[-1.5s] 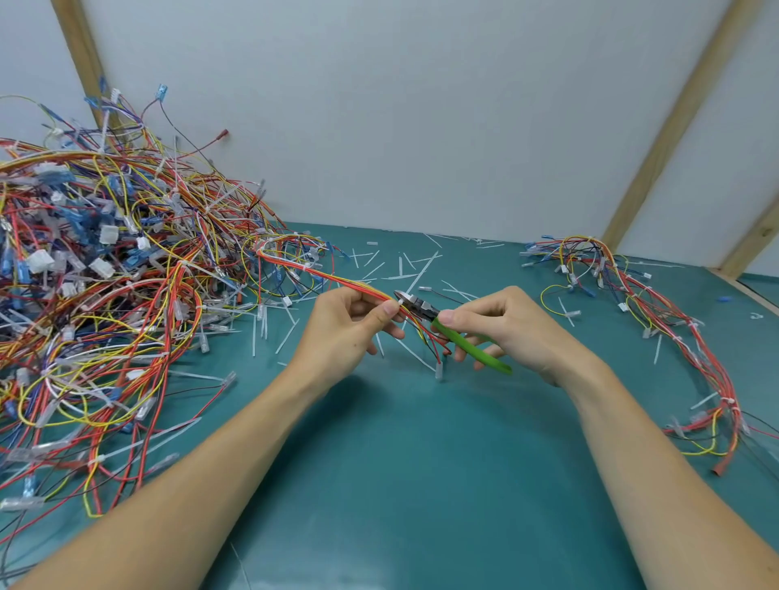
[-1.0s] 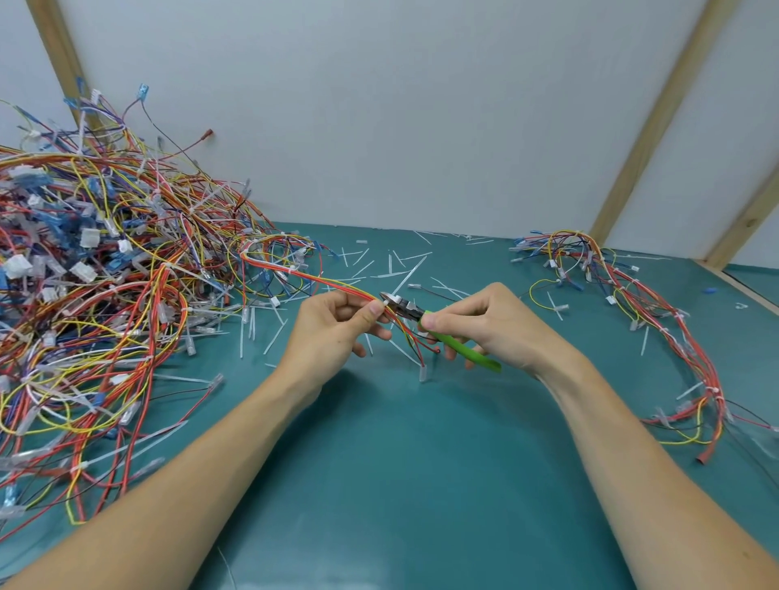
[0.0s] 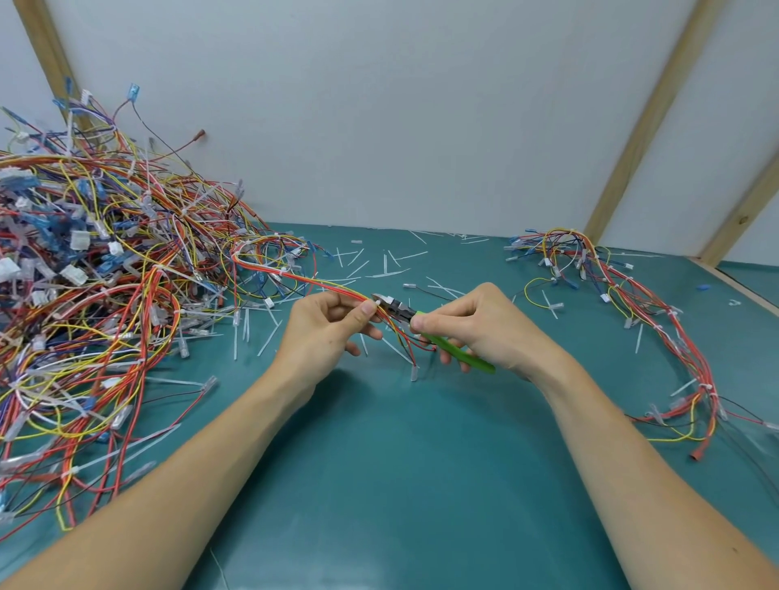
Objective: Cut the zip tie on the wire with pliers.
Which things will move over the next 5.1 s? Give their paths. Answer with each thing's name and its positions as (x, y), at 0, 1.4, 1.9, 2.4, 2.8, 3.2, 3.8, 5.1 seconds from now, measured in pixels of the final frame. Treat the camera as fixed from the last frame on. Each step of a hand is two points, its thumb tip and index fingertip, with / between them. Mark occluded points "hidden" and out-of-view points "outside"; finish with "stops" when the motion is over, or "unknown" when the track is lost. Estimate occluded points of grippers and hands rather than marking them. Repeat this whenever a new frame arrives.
green-handled cutting pliers: (428, 331) (462, 326) (477, 334) stops
red and yellow wire harness with trimmed ties: (284, 273) (270, 275) (283, 268) (291, 267) (300, 269) (342, 275) (394, 328) (407, 366)
left hand: (372, 302)/(372, 311) (352, 277)/(355, 281) (370, 287)/(369, 291) (326, 253)/(343, 271) (315, 253)/(322, 268) (362, 271)/(361, 272) (374, 284)/(385, 296) (354, 280)/(358, 313)
right hand: (410, 318)/(418, 339) (448, 329)/(472, 322) (385, 317)/(387, 312) (409, 300)/(404, 320) (420, 313)/(404, 340) (404, 323)/(394, 321) (416, 298)/(397, 323) (373, 343)/(371, 360)

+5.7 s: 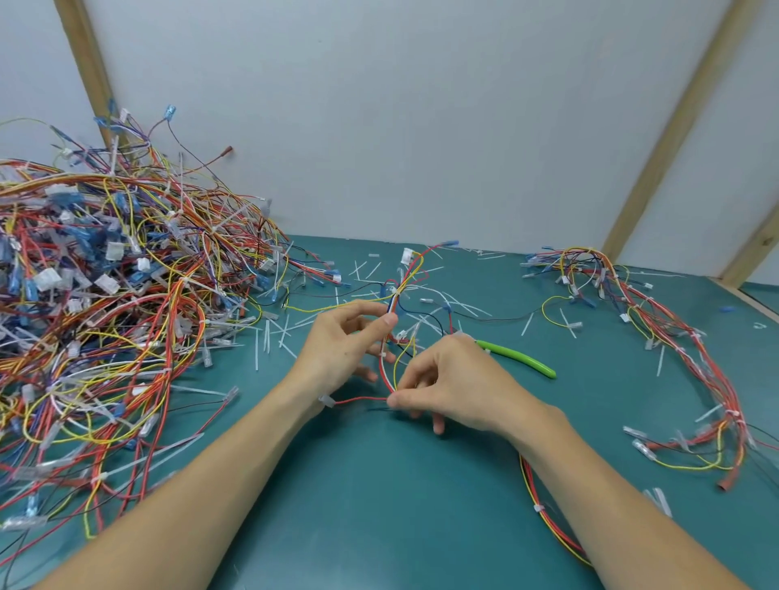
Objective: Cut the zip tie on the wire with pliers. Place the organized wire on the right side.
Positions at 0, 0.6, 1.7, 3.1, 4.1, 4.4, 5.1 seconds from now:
red and yellow wire harness with trimmed ties: (420, 389) (447, 387) (467, 386) (472, 368) (454, 293) (484, 138) (638, 342)
left hand: (394, 316)/(392, 314) (422, 319)/(413, 319) (377, 295)/(394, 301) (395, 298)/(384, 278) unknown
right hand: (387, 399)/(405, 407) (417, 301)/(418, 309) (470, 304)/(481, 318) (478, 272)/(466, 285) (420, 314)/(469, 260) (450, 281)/(435, 320) (608, 279)/(637, 268)

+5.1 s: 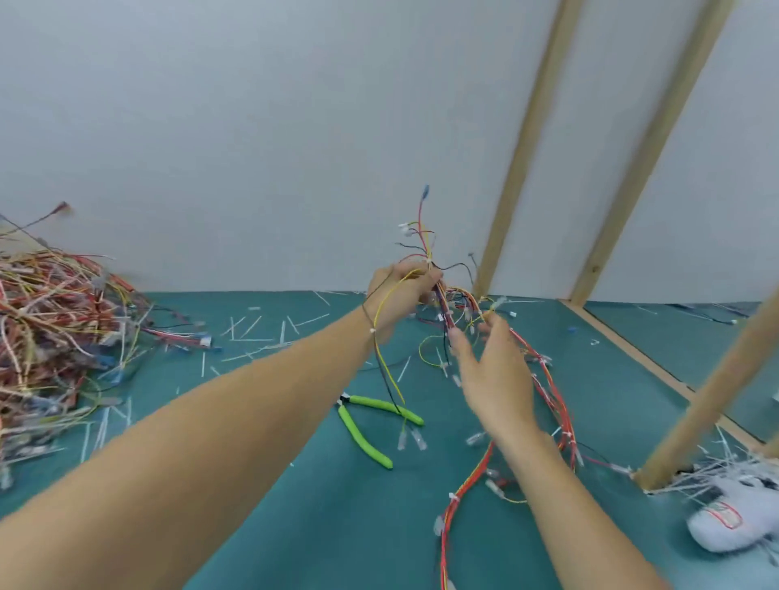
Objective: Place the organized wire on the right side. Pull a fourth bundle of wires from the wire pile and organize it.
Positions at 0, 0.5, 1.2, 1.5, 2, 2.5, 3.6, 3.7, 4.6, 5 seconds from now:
red and yellow wire harness with trimmed ties: (477, 389) (470, 376) (480, 360) (515, 377) (487, 368) (488, 339) (418, 395) stops
red and yellow wire harness with long zip ties: hidden hidden hidden hidden hidden hidden outside outside outside (151, 279)
left hand: (437, 276)/(438, 286) (323, 351)/(347, 349) (343, 386)/(335, 380) (336, 391)/(338, 389) (424, 435)/(441, 427) (355, 428)/(363, 413) (19, 353)/outside (18, 361)/outside (78, 411)/(60, 441) (81, 326)/(71, 344)
right hand: (454, 329)/(481, 315) (438, 305)/(440, 315) (471, 380)/(494, 359) (547, 413)/(539, 407) (417, 328)/(431, 325) (450, 305)/(480, 302) (265, 394)/(269, 396) (268, 394)/(271, 398) (143, 401)/(154, 403) (261, 274)/(249, 280)

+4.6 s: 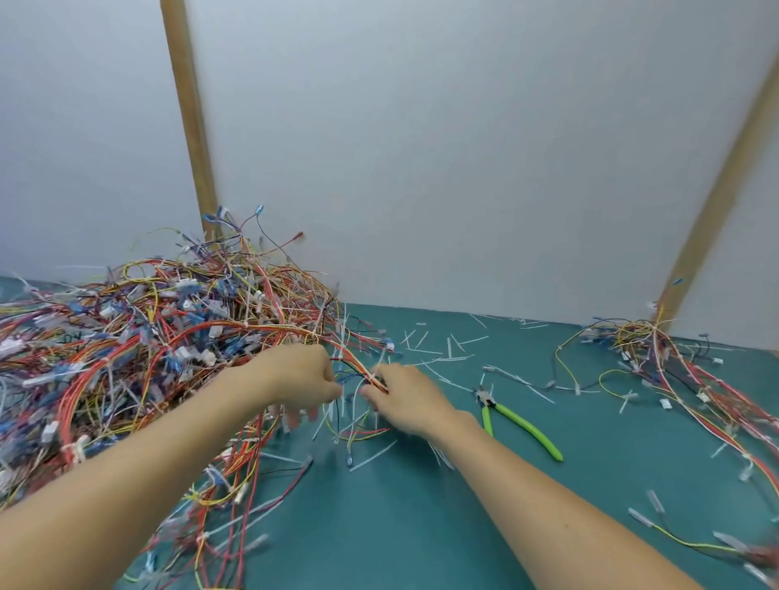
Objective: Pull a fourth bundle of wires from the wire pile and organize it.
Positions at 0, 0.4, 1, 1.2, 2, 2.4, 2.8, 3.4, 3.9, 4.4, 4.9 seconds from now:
red and yellow wire harness with long zip ties: (286, 328) (392, 292) (455, 289) (474, 297) (489, 270) (481, 324) (497, 477) (535, 345) (503, 434) (570, 441) (570, 442)
left hand: (337, 386)/(324, 406) (347, 323)/(335, 335) (466, 284)/(454, 285) (457, 295)/(427, 303) (402, 290)/(404, 311) (445, 434)/(454, 447) (394, 363)/(409, 378) (424, 265)/(430, 266) (426, 369)/(431, 373) (454, 404)/(469, 383) (435, 397)/(441, 404)
right hand: (365, 388)/(369, 391) (474, 294)/(460, 299) (483, 312)/(462, 306) (532, 262)/(519, 299) (555, 274)/(535, 278) (532, 301)/(493, 254) (466, 390)/(455, 404) (516, 319)/(538, 282) (545, 402)/(526, 370) (471, 418)/(474, 401) (467, 430)/(480, 403)

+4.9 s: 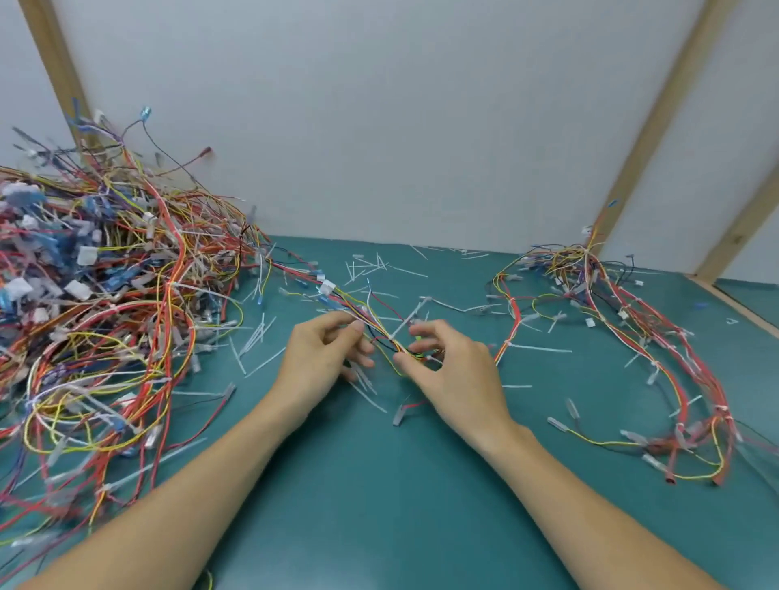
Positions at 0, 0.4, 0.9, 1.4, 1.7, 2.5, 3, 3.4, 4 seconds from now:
left hand: (361, 325)/(367, 331) (370, 329)/(374, 344) (381, 338)/(384, 346) (367, 337)/(373, 340) (377, 346)/(384, 343) (381, 350)/(383, 345) (368, 327)/(364, 322) (355, 309)/(350, 312) (385, 333)/(391, 335)
right hand: (395, 356)/(409, 329) (397, 348)/(405, 361) (408, 341)/(414, 359) (410, 334)/(418, 355) (416, 328)/(423, 349) (407, 335)/(410, 353) (419, 329)/(416, 343) (416, 329)/(417, 342) (410, 331)/(415, 342)

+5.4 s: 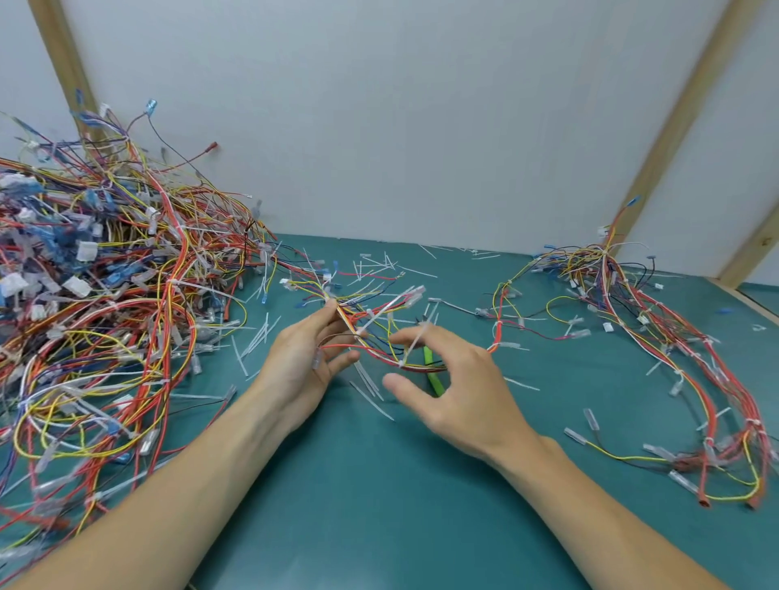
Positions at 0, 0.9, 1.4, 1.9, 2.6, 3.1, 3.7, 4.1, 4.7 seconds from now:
red and yellow wire harness with long zip ties: (432, 365) (406, 338) (377, 328) (371, 308) (361, 314) (332, 303) (307, 290) (284, 316) (265, 331)
left hand: (340, 299)/(359, 309) (377, 319)/(380, 331) (330, 290)/(342, 307) (320, 292)/(322, 316) (402, 337)/(406, 344) (354, 295)/(350, 319) (313, 276)/(320, 294) (386, 317)/(397, 321) (367, 310)/(368, 314)
right hand: (393, 372)/(392, 344) (403, 357)/(411, 321) (414, 352)/(420, 322) (422, 335)/(426, 344) (402, 339)/(406, 352) (423, 349)/(429, 338) (423, 346)/(421, 339) (423, 333)/(422, 347) (428, 352)/(462, 335)

